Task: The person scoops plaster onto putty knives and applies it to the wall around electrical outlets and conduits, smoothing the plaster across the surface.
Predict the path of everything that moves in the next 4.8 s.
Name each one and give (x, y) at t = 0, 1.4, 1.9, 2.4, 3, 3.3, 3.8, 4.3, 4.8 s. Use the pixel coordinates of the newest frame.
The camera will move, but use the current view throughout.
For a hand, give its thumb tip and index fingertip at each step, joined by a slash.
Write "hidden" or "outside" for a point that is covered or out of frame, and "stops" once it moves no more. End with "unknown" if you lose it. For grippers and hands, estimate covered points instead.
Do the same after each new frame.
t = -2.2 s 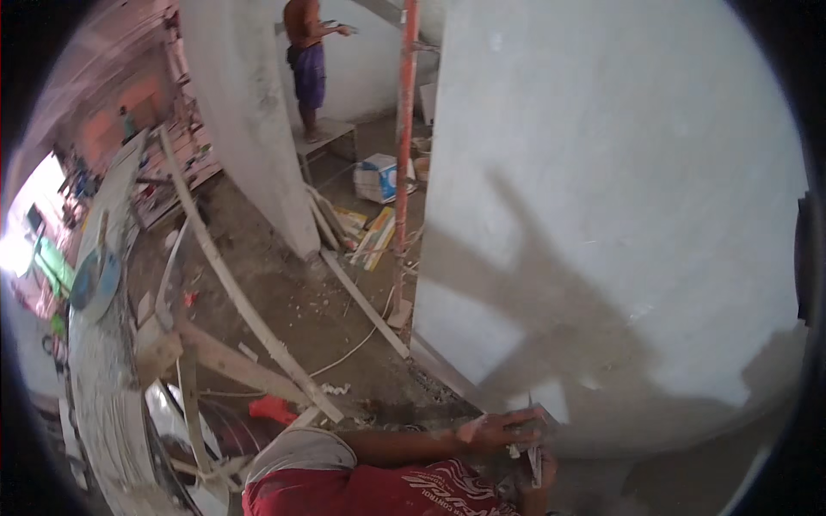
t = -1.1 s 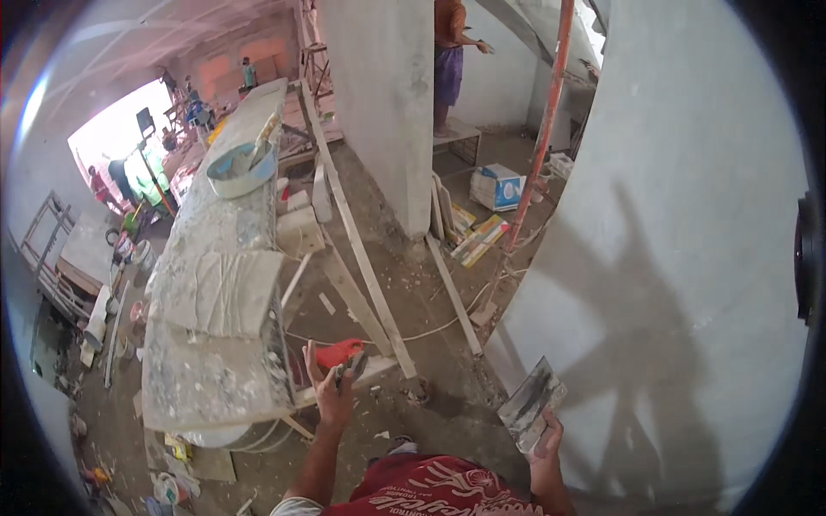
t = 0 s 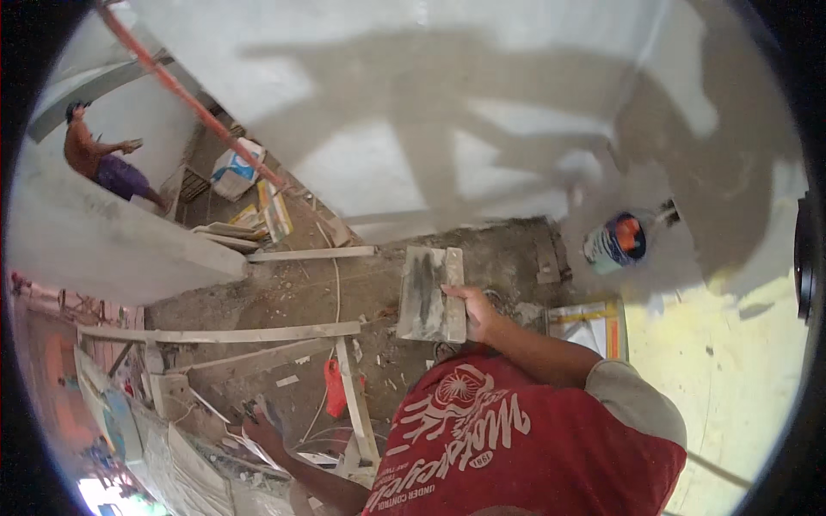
wide plastering blade: (431, 294) (490, 245) (522, 199) (526, 196) (522, 195) (550, 198) (508, 220) (510, 210) (539, 194)
small putty knife: (266, 418) (384, 305) (491, 225) (491, 206) (491, 183) (477, 187) (485, 206) (503, 191) (536, 172)
left hand: (260, 405)/(255, 407) (373, 295)/(372, 308) (474, 195)/(478, 199) (490, 184)/(490, 184) (495, 186)/(498, 183) (461, 177)/(475, 177) (477, 192)/(490, 199) (498, 181)/(510, 189) (533, 157)/(542, 171)
right hand: (445, 284)/(432, 286) (499, 241)/(485, 241) (527, 217)/(524, 222) (548, 224)/(543, 195) (528, 206)/(527, 176) (548, 219)/(549, 197) (526, 242)/(534, 222) (656, 219)/(655, 239) (653, 206)/(647, 225)

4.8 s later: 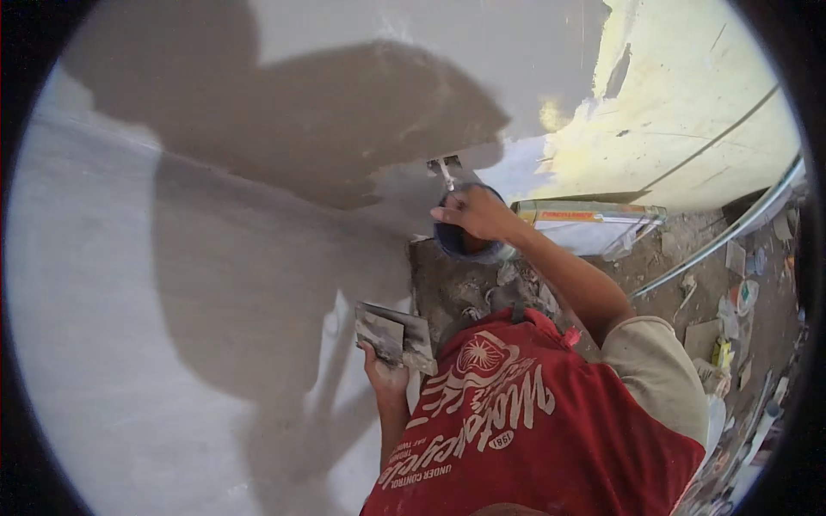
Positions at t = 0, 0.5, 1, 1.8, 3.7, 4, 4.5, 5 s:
wide plastering blade: (405, 335) (404, 312) (428, 334) (442, 367) (402, 339) (411, 336) (433, 333) (477, 329)
small putty knife: (381, 335) (390, 295) (425, 311) (436, 349) (390, 324) (404, 317) (428, 319) (472, 311)
small blue paint bucket: (470, 230) (529, 290) (566, 324) (593, 278) stops
white plastic bag: hidden (464, 203) (464, 203) (464, 203) (451, 219) (551, 268) (611, 291) (606, 283)
left hand: (365, 339)/(378, 323) (368, 289)/(386, 277) (413, 297)/(428, 302) (432, 329)/(431, 341) (374, 313)/(382, 316) (386, 302)/(389, 308) (417, 302)/(429, 307) (468, 291)/(468, 302)
right hand: (437, 209)/(458, 211) (528, 273)/(534, 275) (575, 319)/(575, 323) (591, 277)/(590, 279) (468, 215)/(480, 225) (563, 260)/(560, 271) (613, 297)/(611, 301) (607, 291)/(604, 289)

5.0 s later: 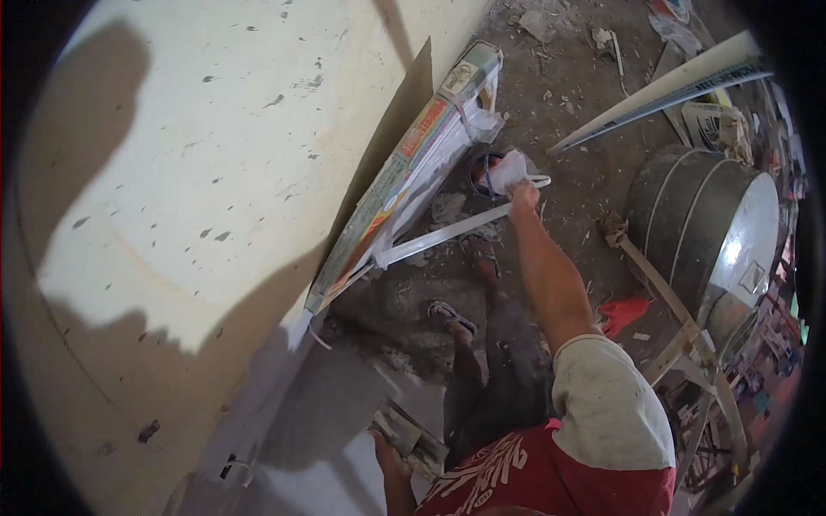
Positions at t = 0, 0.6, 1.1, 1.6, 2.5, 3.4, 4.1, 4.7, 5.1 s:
wide plastering blade: (413, 437) (403, 430) (398, 437) (528, 483) outside outside outside hidden hidden
small putty knife: (394, 428) (383, 423) (358, 439) (477, 467) (549, 463) hidden hidden hidden hidden
white plastic bag: (510, 170) (485, 182) stops
left hand: (370, 429)/(387, 415) (359, 427)/(374, 409) (342, 444)/(365, 420) (474, 467)/(513, 456) (553, 467)/(562, 450) unknown
right hand: (521, 174)/(516, 173) (486, 255)/(487, 248) (438, 440)/(429, 419) (500, 501)/(504, 480) outside outside outside unknown

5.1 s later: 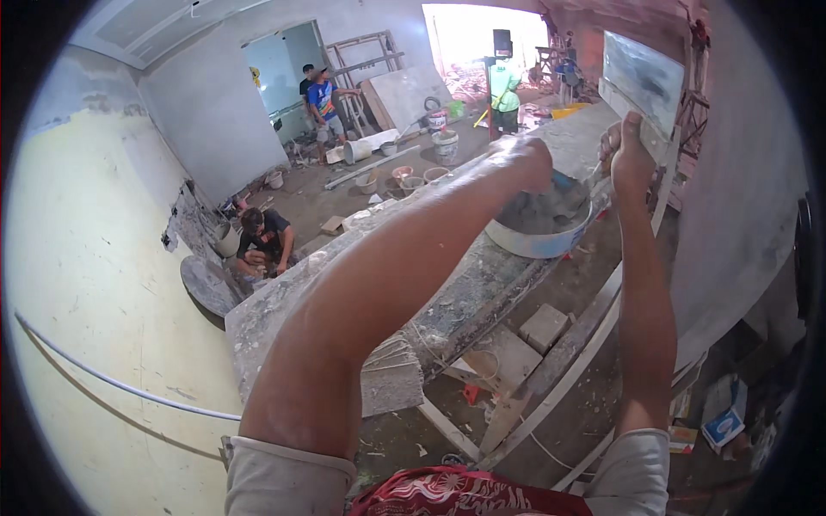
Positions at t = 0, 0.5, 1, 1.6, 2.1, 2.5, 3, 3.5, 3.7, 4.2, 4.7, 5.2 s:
wide plastering blade: (641, 90) (641, 94) (637, 91) (582, 52) (677, 26) (679, 87) (695, 154) (617, 357) (315, 500) outside outside outside
small putty knife: (503, 187) (518, 192) (531, 197) (529, 193) (530, 163) (507, 160) (511, 144) (176, 284) (127, 386) outside outside outside
wooden-handled trowel: (598, 178) (598, 181) (588, 180) (559, 176) (565, 107) (588, 154) (601, 191) hidden hidden hidden hidden hidden
left hand: (526, 170)/(521, 164) (529, 167)/(526, 166) (521, 180)/(513, 180) (506, 163)/(502, 164) (494, 143)/(498, 145) (469, 144)/(485, 141) (478, 128)/(487, 128) (140, 277)/(164, 269) (100, 385)/(113, 376) unknown
right hand: (628, 105)/(615, 137) (631, 103)/(620, 125) (628, 101)/(616, 124) (569, 70)/(563, 63) (652, 25)/(618, 45) (664, 90)/(649, 97) (678, 149)/(667, 154) (694, 497)/(651, 457) outside outside outside outside

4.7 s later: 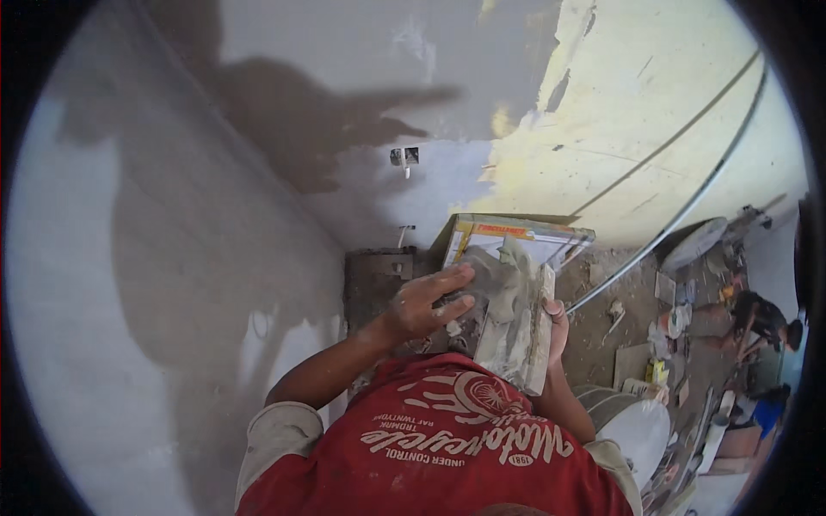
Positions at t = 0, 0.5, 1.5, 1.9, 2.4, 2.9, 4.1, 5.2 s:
wide plastering blade: (516, 322) (489, 260) (467, 247) (485, 245) (472, 228) (467, 192) (489, 149) (466, 192)
small putty knife: (480, 286) (386, 276) (410, 224) (396, 211) (409, 240) (359, 251) (354, 253) (349, 256)
left hand: (461, 303)/(469, 296) (362, 272)/(366, 268) (390, 211)/(399, 206) (376, 202)/(379, 198) (391, 247)/(389, 236) (341, 248)/(348, 240) (330, 252)/(340, 244) (324, 257)/(336, 248)
right hand: (550, 299)/(522, 270) (517, 265)/(498, 245) (477, 248)/(477, 225) (512, 232)/(500, 220) (493, 219)/(477, 211) (470, 181)/(465, 178) (493, 141)/(482, 136) (470, 188)/(466, 181)

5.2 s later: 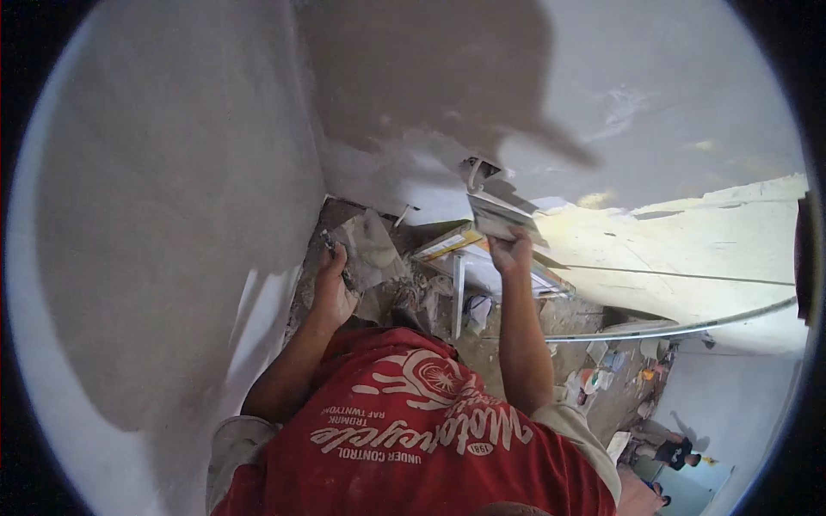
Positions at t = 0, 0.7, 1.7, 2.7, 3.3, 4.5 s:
wide plastering blade: (505, 219) (578, 192) (595, 215) (603, 226) (544, 213) (536, 228)
small putty knife: (366, 250) (383, 244) (381, 251) (396, 252) (380, 249) (363, 247)
left hand: (339, 243)/(351, 230) (356, 232)/(366, 221) (356, 239)/(368, 227) (372, 237)/(384, 225) (358, 239)/(368, 226) (341, 236)/(356, 223)
right hand: (513, 221)/(509, 207) (595, 198)/(581, 177) (612, 229)/(606, 211) (611, 234)/(611, 213) (554, 203)/(549, 192) (519, 226)/(525, 220)

